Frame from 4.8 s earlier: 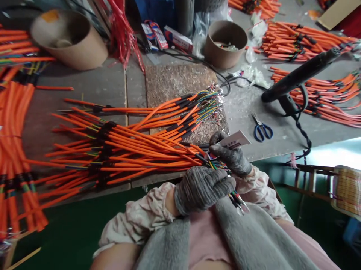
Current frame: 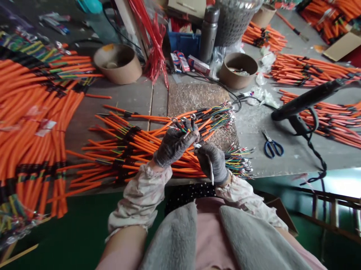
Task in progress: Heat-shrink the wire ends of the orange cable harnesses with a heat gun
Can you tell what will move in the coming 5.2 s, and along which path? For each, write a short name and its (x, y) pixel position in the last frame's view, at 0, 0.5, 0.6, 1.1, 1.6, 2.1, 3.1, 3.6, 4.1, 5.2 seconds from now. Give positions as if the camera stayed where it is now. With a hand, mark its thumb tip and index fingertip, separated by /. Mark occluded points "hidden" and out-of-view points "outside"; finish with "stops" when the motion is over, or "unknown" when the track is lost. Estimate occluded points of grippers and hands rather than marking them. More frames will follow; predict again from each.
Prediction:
small glue tube: (208, 162) (215, 154) (235, 149) (228, 150) (243, 150) (244, 146) (242, 146) (241, 147) (234, 147) (213, 147)
orange cable harness: (166, 140) (169, 148) (177, 149) (181, 149) (181, 148) (185, 145) hidden hidden hidden hidden
orange cable harness: hidden hidden hidden hidden hidden hidden (191, 121) (186, 130) (186, 131) (182, 134)
right hand: (198, 151)/(198, 152) (206, 147)/(207, 148) (215, 145)/(218, 148) (212, 153)/(216, 152) (233, 148)/(226, 150) (235, 142)/(230, 145) unknown

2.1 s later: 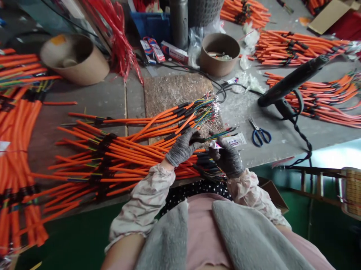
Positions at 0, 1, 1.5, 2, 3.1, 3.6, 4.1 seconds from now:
small glue tube: (229, 142) (228, 141) (228, 141) (219, 143) (192, 150) (205, 156) (219, 175)
orange cable harness: hidden (168, 122) (167, 131) (161, 135) (156, 140) (155, 143) (157, 145)
left hand: (201, 142)/(200, 133) (189, 113)/(185, 122) (205, 117)/(201, 122) (189, 120)/(182, 123) (177, 124)/(184, 133) unknown

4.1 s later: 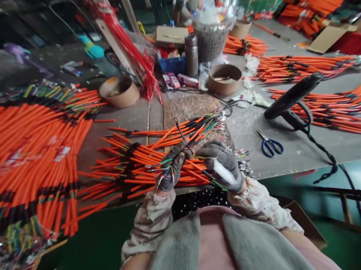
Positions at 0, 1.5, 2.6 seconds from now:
small glue tube: (221, 170) hidden (235, 151)
orange cable harness: (172, 146) (179, 156) (174, 152)
left hand: (184, 153)/(187, 147) (221, 172)/(225, 166) (186, 152)/(188, 150)

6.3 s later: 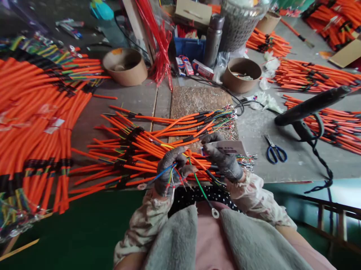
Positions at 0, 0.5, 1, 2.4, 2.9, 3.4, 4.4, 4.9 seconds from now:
small glue tube: (225, 149) (217, 157) (206, 160) hidden (251, 150) (246, 146) (247, 169) (214, 151)
orange cable harness: (166, 148) (168, 148) (165, 140) (178, 149) (188, 150) (180, 153) hidden hidden
left hand: (196, 165)/(187, 148) (199, 155)/(186, 144) (196, 119)/(195, 135) (192, 150)/(192, 146) (221, 150)/(224, 147) (218, 152)/(220, 151) (213, 134)/(209, 141) (205, 141)/(209, 140)
right hand: (209, 145)/(205, 146) (198, 152)/(200, 152) (199, 147)/(197, 150) unknown

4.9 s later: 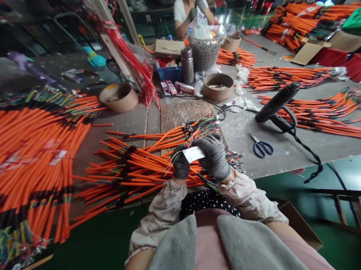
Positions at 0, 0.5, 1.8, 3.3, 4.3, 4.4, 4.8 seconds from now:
small glue tube: (195, 154) (197, 149) (205, 151) hidden (226, 145) stops
orange cable harness: (166, 147) (156, 146) (153, 154) (167, 156) (178, 156) stops
left hand: (187, 147)/(194, 146) (162, 135)/(171, 148) (175, 165)/(172, 151) (200, 175)/(206, 171) (187, 156)/(188, 152) (190, 155)/(192, 150) (204, 152)/(206, 151)

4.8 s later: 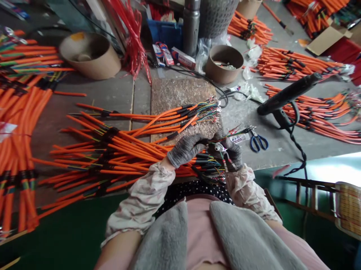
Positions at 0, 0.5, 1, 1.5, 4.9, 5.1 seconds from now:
small glue tube: (232, 140) (230, 145) (222, 135) (224, 154) hidden (228, 154)
orange cable harness: hidden hidden (166, 124) (167, 131) (156, 154) (168, 155)
left hand: (201, 145)/(204, 144) (210, 142)/(207, 144) (190, 118)/(188, 117) (201, 125)/(193, 129) (205, 176)/(214, 168) (215, 203)/(223, 200)
right hand: (222, 140)/(215, 139) (219, 141)/(213, 142) (217, 129)/(210, 133) (215, 144)/(204, 147) (195, 155)/(201, 156) (204, 158)/(212, 156)

